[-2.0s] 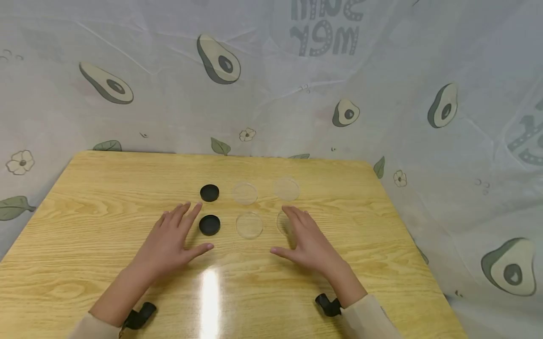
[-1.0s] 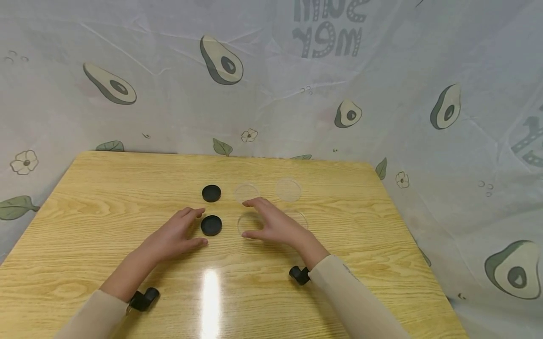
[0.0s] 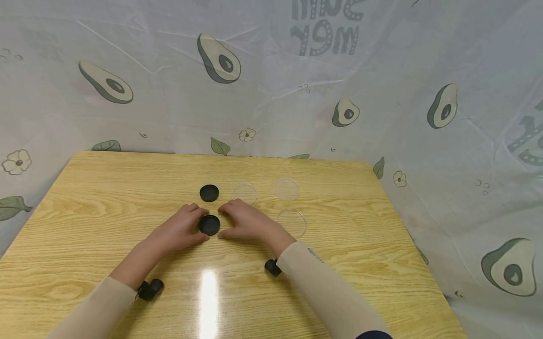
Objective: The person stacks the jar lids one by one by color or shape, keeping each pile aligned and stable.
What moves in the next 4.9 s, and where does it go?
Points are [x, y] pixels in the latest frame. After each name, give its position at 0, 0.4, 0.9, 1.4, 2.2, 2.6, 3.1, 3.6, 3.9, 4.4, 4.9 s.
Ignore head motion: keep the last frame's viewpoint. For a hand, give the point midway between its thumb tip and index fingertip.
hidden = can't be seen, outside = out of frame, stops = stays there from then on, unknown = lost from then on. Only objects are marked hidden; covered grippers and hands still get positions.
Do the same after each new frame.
black jar lid: [210, 225] [211, 224] [210, 224] [210, 226] [206, 241] [205, 249] stops
left hand: [214, 225] [214, 227] [215, 227] [215, 229] [211, 244] [210, 252] [209, 254] [209, 254] [209, 254] [208, 254] [205, 229]
right hand: [224, 223] [220, 224] [219, 225] [219, 227] [215, 242] [215, 250] [214, 251] [214, 251] [214, 252] [216, 251] [223, 226]

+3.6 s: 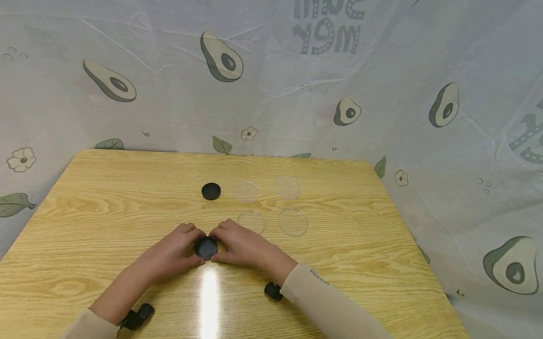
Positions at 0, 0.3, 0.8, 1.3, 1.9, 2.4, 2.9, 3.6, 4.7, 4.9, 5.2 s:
black jar lid: [211, 191] [211, 191] [211, 191] [211, 191] [211, 191] [211, 191] [212, 191] [212, 191] [214, 198] [213, 203] [212, 209]
left hand: [211, 251] [211, 251] [210, 251] [207, 226] [208, 200] [212, 193] [213, 192] [215, 194] [217, 202] [216, 206] [215, 212]
right hand: [216, 249] [216, 249] [218, 248] [224, 224] [226, 199] [224, 191] [221, 193] [220, 194] [223, 200] [222, 204] [220, 211]

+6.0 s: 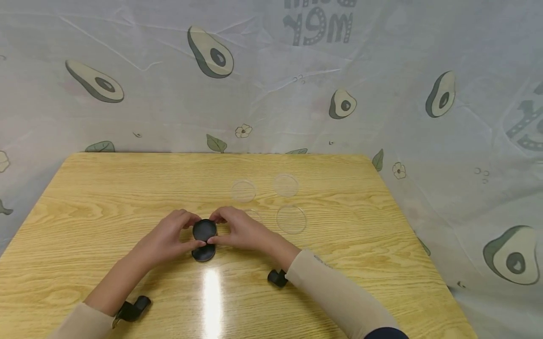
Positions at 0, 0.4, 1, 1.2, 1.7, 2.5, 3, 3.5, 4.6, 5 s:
black jar lid: [204, 231] [204, 239] [203, 246] [203, 246] [205, 247] [207, 252] [211, 255] stops
left hand: [208, 234] [207, 243] [205, 250] [205, 251] [207, 252] [208, 251] [209, 248] [227, 223] [247, 223] [248, 222]
right hand: [215, 231] [213, 240] [212, 246] [212, 247] [213, 248] [214, 249] [214, 246] [243, 220] [258, 220] [259, 220]

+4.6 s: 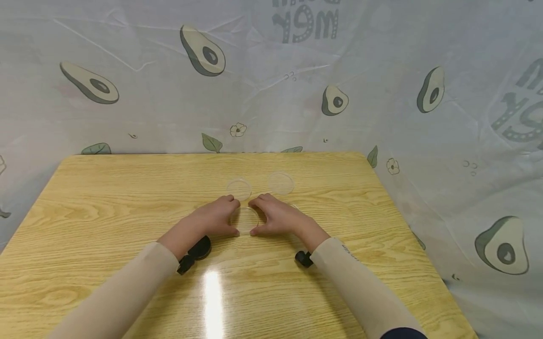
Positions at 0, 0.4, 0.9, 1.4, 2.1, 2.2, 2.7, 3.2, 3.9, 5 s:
clear plastic lid: [245, 221] [245, 222] [246, 220] [252, 227] [255, 239] stops
left hand: [243, 221] [244, 221] [245, 221] [251, 229] [253, 241] [253, 242] [253, 243] [253, 243] [253, 221] [233, 189]
right hand: [254, 218] [255, 219] [255, 220] [261, 226] [263, 238] [263, 238] [263, 239] [263, 239] [265, 229] [254, 190]

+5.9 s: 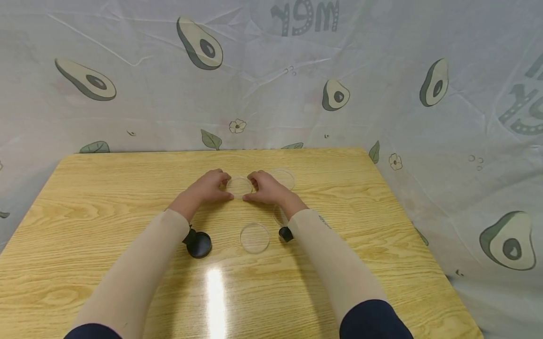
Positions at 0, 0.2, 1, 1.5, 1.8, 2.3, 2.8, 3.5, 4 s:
frosted plastic lid: [239, 187] [239, 187] [240, 188] [248, 193] [251, 201] [253, 215] [254, 226] [254, 232] [255, 233]
left hand: [237, 188] [238, 187] [240, 188] [246, 194] [249, 202] [251, 215] [251, 226] [251, 233] [252, 234]
right hand: [250, 187] [250, 188] [252, 188] [260, 194] [263, 201] [266, 214] [266, 225] [266, 232] [267, 233]

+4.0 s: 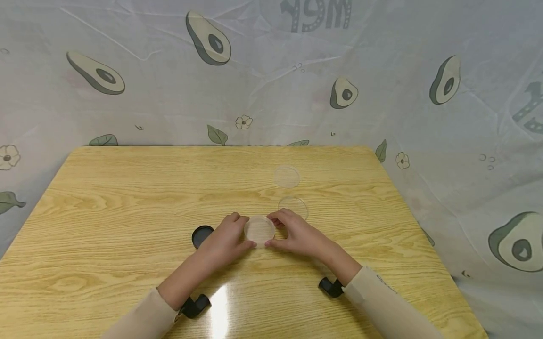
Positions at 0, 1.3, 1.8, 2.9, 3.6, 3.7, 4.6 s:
clear plastic lid: [294, 208] [294, 208] [294, 208] [294, 209] [294, 209] [294, 209] [307, 218]
left hand: [257, 232] [257, 232] [266, 209] [290, 206] [290, 209] [291, 210] [303, 218]
right hand: [272, 231] [273, 231] [285, 212] [303, 208] [302, 209] [302, 209] [314, 217]

